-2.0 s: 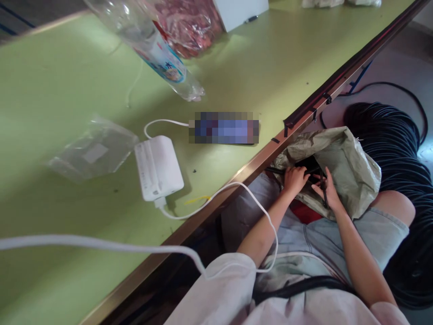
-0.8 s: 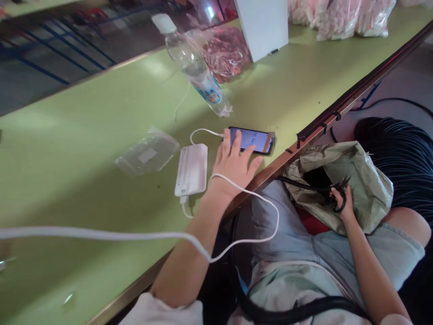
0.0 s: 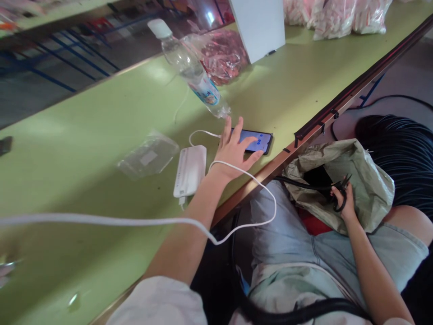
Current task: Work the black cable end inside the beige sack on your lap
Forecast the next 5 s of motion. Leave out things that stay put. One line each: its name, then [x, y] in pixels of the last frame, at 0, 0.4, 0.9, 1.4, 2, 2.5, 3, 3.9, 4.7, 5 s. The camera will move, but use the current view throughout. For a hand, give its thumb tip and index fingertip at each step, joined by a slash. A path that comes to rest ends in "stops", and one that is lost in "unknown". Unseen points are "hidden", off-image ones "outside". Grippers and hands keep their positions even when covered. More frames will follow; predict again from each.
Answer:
black scissors: [340, 192] [340, 190] [341, 191] [336, 198] [333, 197] stops
black cable: [304, 185] [303, 184] [305, 185] [291, 188] [291, 189] [290, 186] [286, 186] [293, 186] stops
left hand: [261, 152]/[256, 142] [252, 146]/[240, 126] [268, 167]/[271, 157] [325, 195]/[321, 195] [325, 191]/[316, 191] [322, 192]/[318, 191] [313, 186]/[312, 182] [319, 193]/[318, 190] [319, 189]/[317, 188] [318, 191]/[319, 193]
right hand: [331, 187]/[341, 178] [331, 186]/[340, 177] [333, 186]/[342, 177] [330, 192]/[339, 179] [323, 194]/[342, 181] [320, 197]/[340, 180] [320, 199]/[334, 179] [323, 198]/[332, 183] [323, 195]/[335, 181] [321, 196]/[336, 180]

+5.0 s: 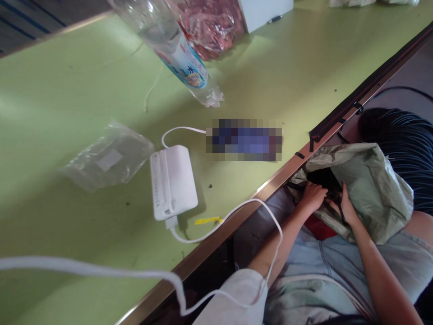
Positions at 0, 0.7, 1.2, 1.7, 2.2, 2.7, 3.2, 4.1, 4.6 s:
black cable: [298, 189] [299, 185] [302, 184] [303, 185] [304, 185] [303, 187] [302, 186] [294, 187] [299, 197]
left hand: [325, 195]/[325, 195] [322, 190]/[323, 193] [324, 192]/[324, 194] [325, 191]/[326, 193] [326, 192]/[327, 193] [330, 195]/[327, 192] [327, 192]/[327, 192] [325, 196]/[322, 193] [342, 215]/[329, 206]
right hand: [328, 199]/[343, 181] [327, 198]/[343, 182] [327, 197]/[346, 181] [327, 197]/[347, 180] [327, 198]/[345, 180] [329, 196]/[346, 180] [330, 196]/[338, 181] [329, 197]/[337, 181] [333, 206]/[349, 182]

